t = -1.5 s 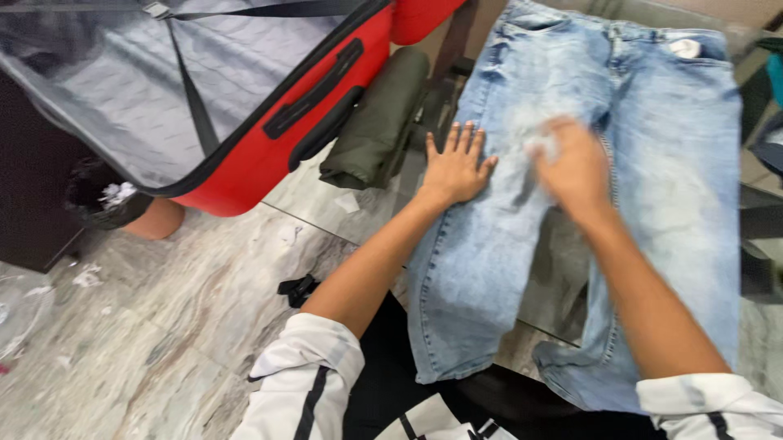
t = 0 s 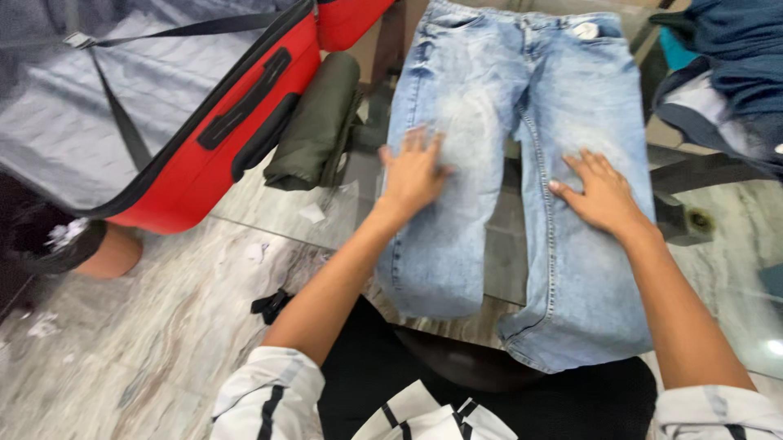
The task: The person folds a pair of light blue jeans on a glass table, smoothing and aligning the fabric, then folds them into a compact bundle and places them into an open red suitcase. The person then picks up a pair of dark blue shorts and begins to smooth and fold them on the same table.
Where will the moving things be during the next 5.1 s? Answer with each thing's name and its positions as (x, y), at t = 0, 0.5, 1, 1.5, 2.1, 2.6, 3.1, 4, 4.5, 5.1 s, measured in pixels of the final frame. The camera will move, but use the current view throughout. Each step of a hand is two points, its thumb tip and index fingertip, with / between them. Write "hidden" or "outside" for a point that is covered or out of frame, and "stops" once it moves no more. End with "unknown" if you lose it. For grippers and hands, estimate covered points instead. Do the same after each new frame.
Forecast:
light blue jeans: (524, 153) (524, 153) (526, 139) (523, 162) (539, 152) (511, 165) (517, 162) (509, 161) stops
left hand: (449, 171)/(438, 134) (429, 179)/(416, 144) (415, 172)/(398, 188) (405, 154)/(410, 159) (462, 223)/(447, 186) (383, 241)/(367, 220) unknown
right hand: (551, 185)/(564, 154) (540, 189)/(553, 175) (480, 185)/(473, 170) (490, 230)/(484, 199) (533, 165)/(527, 156) (483, 277)/(495, 252) (457, 150)/(466, 133) (475, 125)/(485, 116) (499, 115)/(512, 91) (497, 98)/(510, 77)

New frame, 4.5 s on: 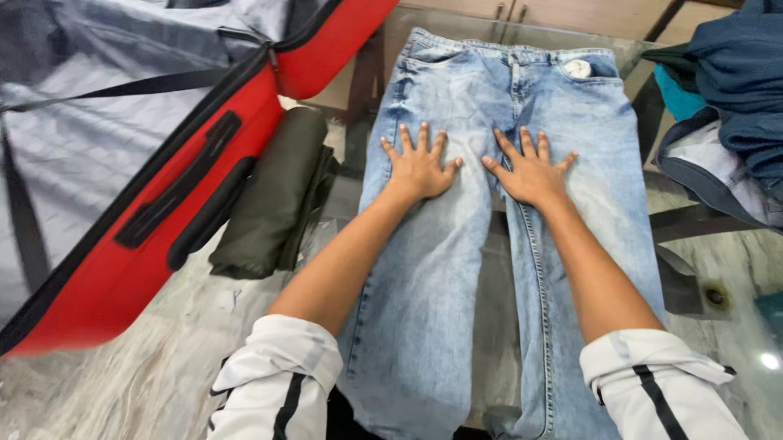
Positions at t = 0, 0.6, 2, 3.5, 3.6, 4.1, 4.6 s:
light blue jeans: (504, 202) (504, 202) (504, 202) (504, 202) (504, 202) (504, 202) (471, 202)
left hand: (459, 165)/(441, 133) (455, 149)/(441, 123) (534, 254)/(528, 218) (521, 302)/(517, 251) (552, 309)/(548, 261) (597, 285)/(632, 267) (608, 215)/(599, 190)
right hand: (484, 164)/(498, 135) (481, 143)/(496, 117) (594, 244)/(623, 212) (597, 287)/(603, 267) (598, 279)/(605, 259) (603, 182)/(613, 165) (581, 122)/(583, 118)

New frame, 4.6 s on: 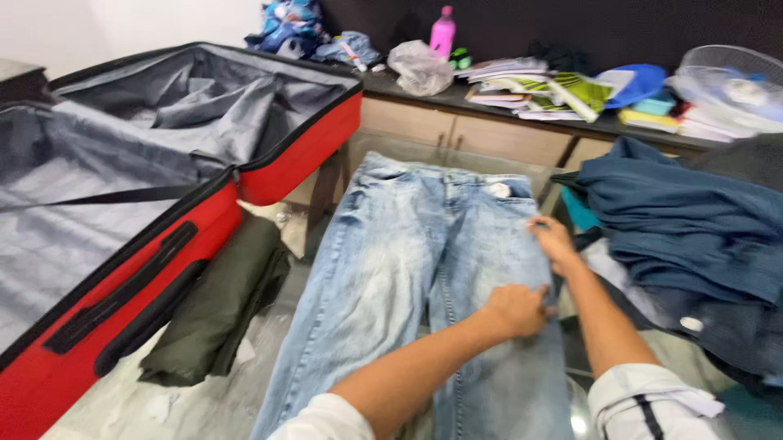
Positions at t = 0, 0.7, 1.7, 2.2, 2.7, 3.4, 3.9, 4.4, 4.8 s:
light blue jeans: (438, 293) (450, 288) (416, 292) (429, 339) (428, 386) (430, 364) (435, 402) (428, 397) (445, 381)
left hand: (555, 315)/(546, 290) (561, 310)/(546, 300) (396, 281)/(361, 253) (418, 334)/(378, 305) (384, 343)/(366, 331) (407, 327)/(380, 313) (405, 380)/(383, 343) (388, 340)/(371, 307) (387, 331)/(366, 289)
right hand: (529, 225)/(532, 222) (546, 192)/(545, 182) (399, 227)/(407, 202) (404, 265)/(409, 234) (400, 336)/(405, 292) (394, 260)/(379, 252) (417, 303)/(402, 292) (383, 291)/(372, 279) (431, 302)/(441, 267)

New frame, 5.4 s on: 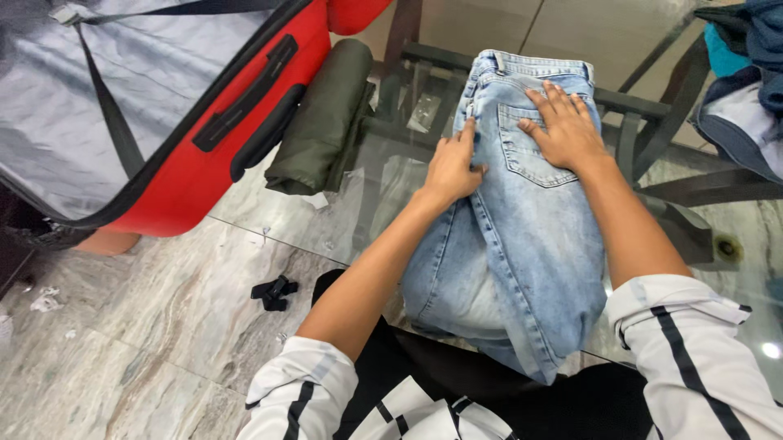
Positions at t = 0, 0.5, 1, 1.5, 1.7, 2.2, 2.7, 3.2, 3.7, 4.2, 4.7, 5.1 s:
light blue jeans: (520, 214) (527, 204) (527, 204) (528, 206) (528, 199) (538, 190) (548, 178) (558, 175) (548, 193) (538, 195) (539, 184) (547, 170)
left hand: (483, 170)/(467, 117) (486, 142)/(485, 106) (505, 174)/(499, 121) (521, 165)/(508, 129) (522, 156)/(510, 121) (523, 165)/(537, 132) (528, 176)/(542, 165) (536, 169)/(544, 154) (546, 142)/(536, 156) (510, 182)/(494, 159) (518, 167)/(502, 150) (521, 147)/(508, 136)
right hand: (521, 124)/(531, 89) (518, 160)/(542, 125) (519, 139)/(533, 106) (527, 137)/(543, 107) (538, 169)/(552, 143) (546, 138)/(549, 112) (552, 113)/(559, 90) (576, 247)/(603, 212) (548, 228)/(577, 197) (540, 181)/(554, 156) (532, 166)/(545, 131) (540, 138)/(552, 104)

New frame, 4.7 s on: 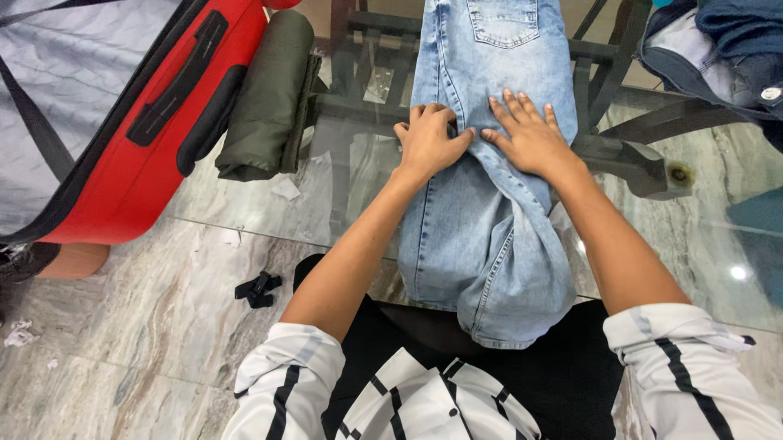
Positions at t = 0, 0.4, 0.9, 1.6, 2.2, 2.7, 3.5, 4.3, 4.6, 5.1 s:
light blue jeans: (493, 153) (501, 139) (508, 139) (503, 148) (508, 158) (500, 151) (505, 158) (498, 156) (496, 166) (487, 180)
left hand: (470, 138)/(453, 123) (473, 118)/(459, 109) (473, 115)/(460, 103) (490, 124)/(473, 141) (484, 147)/(466, 134) (507, 173)/(496, 144) (475, 162)/(478, 151) (485, 180)/(461, 124) (468, 166)/(470, 137) (467, 207)/(459, 161)
right hand: (484, 135)/(493, 99) (489, 106)/(498, 71) (513, 133)/(532, 126) (495, 259)/(503, 200) (467, 297)/(466, 250) (537, 160)/(556, 141) (569, 222)/(582, 172) (524, 281)/(528, 219) (530, 315)/(518, 287) (535, 336)/(520, 294)

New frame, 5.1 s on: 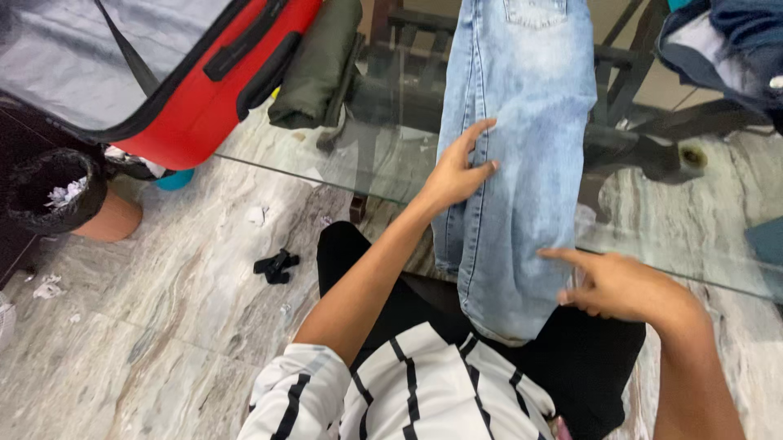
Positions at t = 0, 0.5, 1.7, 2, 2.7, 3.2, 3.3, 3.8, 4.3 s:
light blue jeans: (520, 141) (521, 142) (512, 139) (519, 134) (516, 122) (522, 122) (524, 120) (523, 107) (523, 109)
left hand: (499, 164)/(494, 120) (495, 163)/(466, 131) (471, 108)/(442, 89) (472, 109)/(460, 100) (456, 97)/(444, 72) (480, 69)/(463, 34) (482, 69)/(466, 35) (480, 73)/(463, 37) (476, 74)/(469, 46)
right hand: (558, 287)/(545, 251) (489, 103)/(463, 97) (482, 113)/(488, 80) (499, 61)/(469, 50) (476, 39)/(471, 17) (490, 39)/(468, 19) (500, 25)/outside outside (494, 76)/(497, 51)

